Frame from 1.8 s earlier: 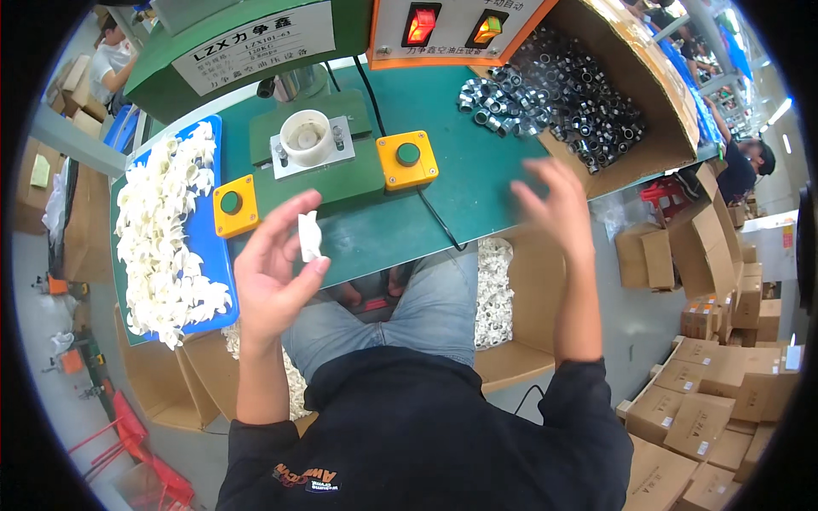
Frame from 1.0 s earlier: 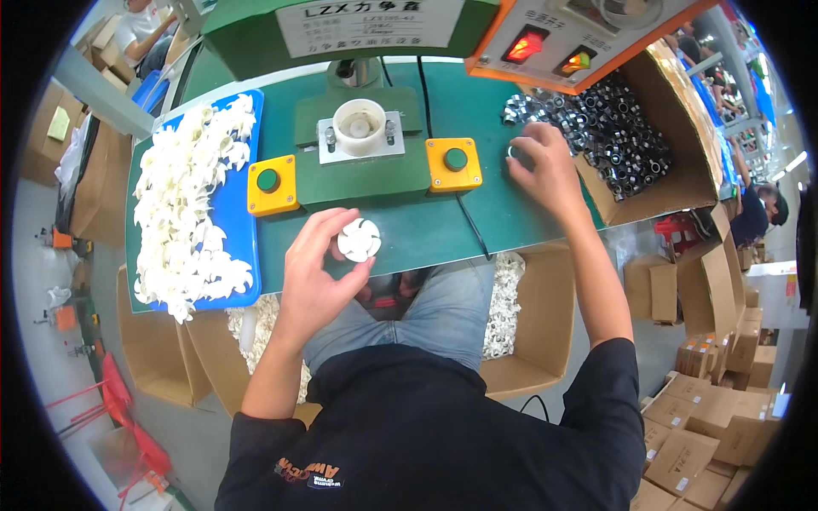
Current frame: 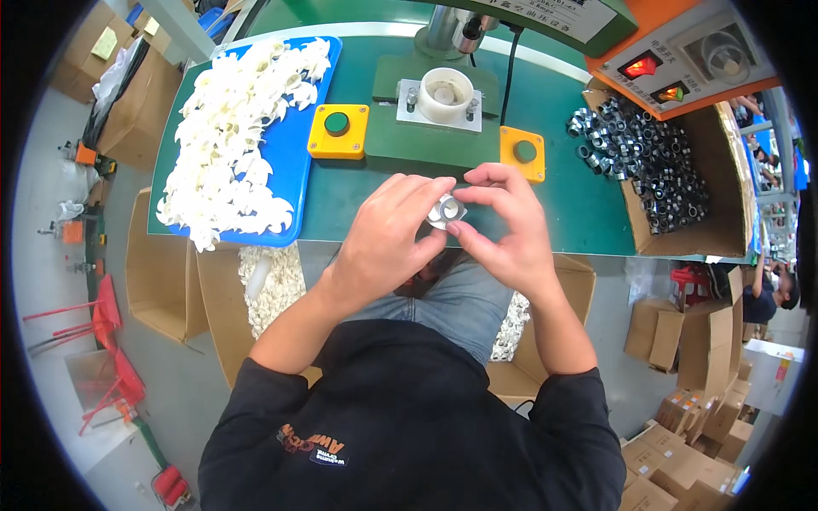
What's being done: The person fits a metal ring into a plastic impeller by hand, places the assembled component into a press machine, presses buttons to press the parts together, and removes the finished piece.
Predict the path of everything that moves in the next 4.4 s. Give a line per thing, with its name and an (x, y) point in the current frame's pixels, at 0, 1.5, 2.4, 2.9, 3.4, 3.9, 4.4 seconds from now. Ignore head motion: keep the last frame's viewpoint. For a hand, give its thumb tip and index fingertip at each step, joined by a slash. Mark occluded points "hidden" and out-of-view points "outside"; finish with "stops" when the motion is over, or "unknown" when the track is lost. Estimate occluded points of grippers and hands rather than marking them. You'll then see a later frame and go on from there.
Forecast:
white plastic impeller: (445, 212) (454, 72) (459, 62) (451, 89) (451, 89) (451, 89) (460, 59)
metal ring: (451, 210) (455, 61) (455, 52) hidden hidden hidden hidden
left hand: (441, 230)/(453, 180) (465, 89)/(443, 49) (463, 81)/(446, 60) (336, 148)/(340, 120) (314, 154)/(323, 119) (281, 194)/(270, 169) (287, 182)/(293, 154)
right hand: (456, 231)/(459, 196) (517, 200)/(530, 181) (522, 210)/(531, 196) (500, 187)/(526, 157) (515, 179)/(537, 153) (500, 142)/(523, 111) (428, 78)/(466, 43)

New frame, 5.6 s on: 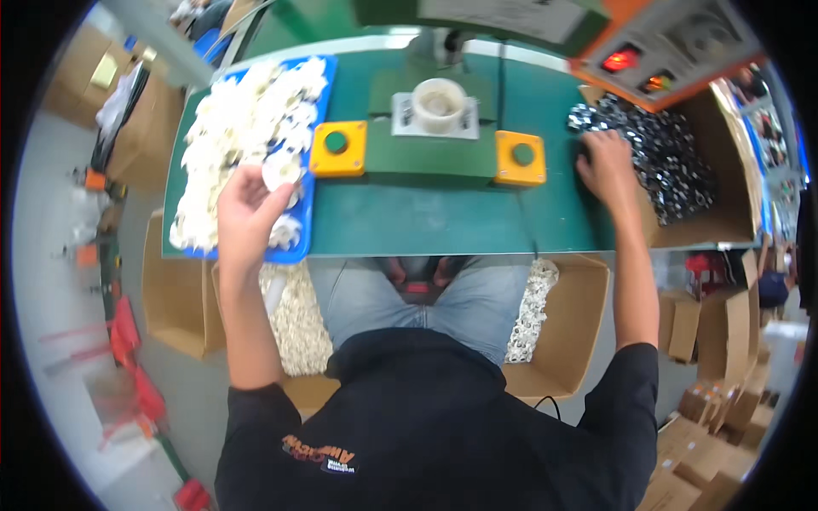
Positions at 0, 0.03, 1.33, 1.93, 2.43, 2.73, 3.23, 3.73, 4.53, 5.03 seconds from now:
white plastic impeller: (282, 171) (283, 171) (417, 232) (425, 215) (435, 136) (447, 75) stops
metal ring: hidden hidden (429, 235) (435, 214) (434, 133) (443, 64) hidden hidden hidden hidden
left hand: (284, 189)/(273, 175) (286, 188)/(275, 174) (427, 271)/(427, 197) (434, 254)/(433, 183) (435, 168)/(408, 101) (347, 173)/(339, 143) (303, 198)/(292, 178) (320, 180)/(331, 148) (291, 193)/(279, 171) (304, 185)/(290, 176)
right hand: (585, 154)/(584, 143) (586, 155)/(586, 143) (433, 255)/(426, 222) (433, 237)/(430, 198) (435, 159)/(444, 110) (438, 79)/(452, 55) (481, 98)/(485, 68) (516, 180)/(531, 157) (506, 170)/(523, 139) (473, 114)/(508, 57)

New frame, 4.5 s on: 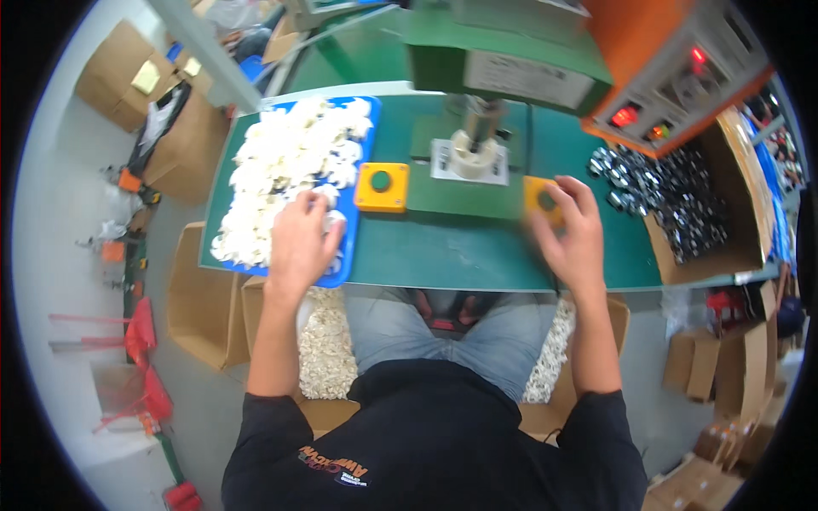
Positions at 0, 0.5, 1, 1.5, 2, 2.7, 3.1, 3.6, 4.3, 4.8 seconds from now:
white plastic impeller: (474, 151) (474, 151) (506, 133) (595, 324) hidden hidden hidden hidden hidden hidden
white plastic impeller: hidden hidden (323, 196) (387, 193) (449, 222) (493, 228) (495, 227) (497, 218) (490, 124) (496, 123)
metal ring: hidden hidden hidden hidden (595, 173) (493, 234) (495, 232) (496, 224) (478, 117) (477, 117)
left hand: (336, 224)/(326, 202) (349, 218)/(336, 209) (345, 208)/(325, 182) (382, 216)/(368, 174) (439, 245)/(434, 203) (488, 255)/(495, 209) (490, 254)/(499, 207) (490, 245)/(494, 199) (496, 140)/(470, 120) (495, 139)/(471, 125)
right hand: (534, 216)/(550, 188) (507, 165)/(538, 113) (479, 136)/(506, 119) (601, 279)/(619, 249) (595, 180)/(602, 175) (499, 252)/(503, 237) (500, 250)/(504, 235) (500, 245)/(504, 225) (549, 237)/(556, 213) (555, 241)/(564, 221)

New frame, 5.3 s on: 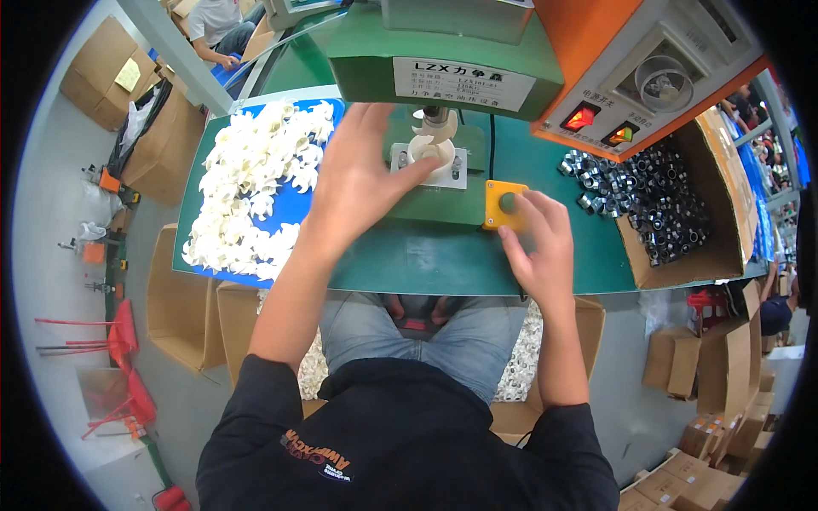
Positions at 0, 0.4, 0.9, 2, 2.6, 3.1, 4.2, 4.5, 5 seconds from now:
white plastic impeller: (435, 125) (435, 125) (435, 125) (435, 125) (435, 125) (540, 238) hidden hidden hidden
white plastic impeller: hidden hidden hidden hidden (314, 168) (366, 196) (412, 206) (455, 233) (462, 251)
metal ring: hidden hidden hidden hidden hidden hidden (556, 227) (545, 237) (467, 251)
left hand: (428, 155)/(402, 102) (370, 229)/(351, 181) (377, 231)/(358, 175) (306, 187)/(308, 167) (315, 181)/(320, 152) (361, 208)/(366, 175) (401, 222)/(407, 185) (443, 247)/(460, 202) (449, 266)/(477, 217)
right hand: (505, 231)/(519, 201) (501, 228)/(513, 206) (497, 230)/(508, 206) (562, 169)/(557, 165) (496, 168)/(512, 134) (519, 247)/(532, 199) (558, 227)/(565, 230) (543, 253)/(553, 243) (468, 269)/(481, 263)

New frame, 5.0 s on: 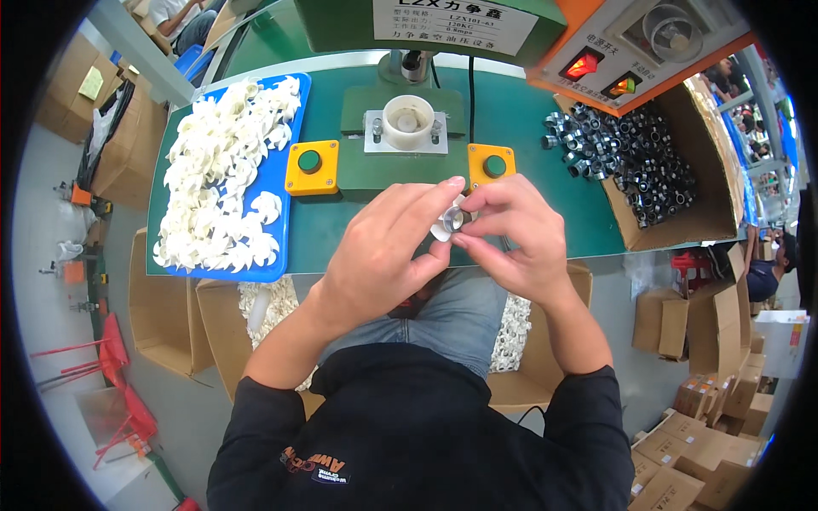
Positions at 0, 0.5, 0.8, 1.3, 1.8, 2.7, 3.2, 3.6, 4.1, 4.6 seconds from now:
white plastic impeller: (449, 220) (449, 222) (448, 222) (450, 222) (419, 143) (415, 87) (416, 83) (403, 100) stops
metal ring: (455, 218) (457, 217) (453, 219) (457, 217) (420, 142) (411, 82) (412, 79) hidden hidden hidden
left hand: (436, 237)/(465, 179) (430, 240)/(460, 184) (431, 239)/(458, 184) (433, 237)/(460, 185) (411, 164)/(404, 101) (407, 104)/(391, 73) (412, 100)/(392, 64) (308, 185)/(306, 151) (291, 184)/(286, 149) (255, 184)/(235, 163)
right hand: (457, 239)/(472, 231) (457, 240)/(463, 229) (458, 238)/(464, 230) (462, 239)/(472, 229) (469, 216)/(487, 191) (508, 219)/(518, 209) (508, 208)/(518, 192) (485, 196)/(503, 166) (490, 196)/(504, 164) (435, 160)/(455, 109)

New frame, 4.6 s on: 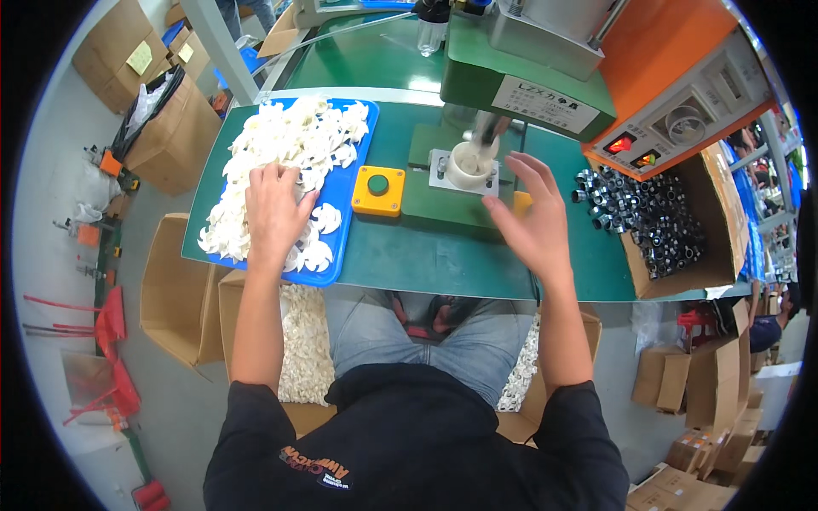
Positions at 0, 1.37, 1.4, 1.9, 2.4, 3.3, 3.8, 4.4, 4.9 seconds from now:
white plastic impeller: hidden (403, 197) (405, 201) (414, 213) (479, 238) (482, 216) (480, 142) stops
metal ring: hidden hidden hidden (559, 198) (508, 238) (485, 215) (480, 133) (480, 128) hidden
left hand: (312, 195)/(295, 171) (398, 223)/(386, 179) (402, 228)/(392, 183) (411, 239)/(406, 194) (476, 264)/(476, 217) (479, 240)/(471, 195) (488, 160)/(460, 124) (488, 152)/(466, 123) (405, 174)/(395, 140)
right hand: (487, 202)/(509, 160) (587, 220)/(586, 203) (585, 206)/(582, 191) (562, 207)/(565, 203) (508, 255)/(509, 223) (499, 235)/(515, 176) (545, 230)/(579, 181) (543, 235)/(569, 192) (527, 239)/(543, 210)

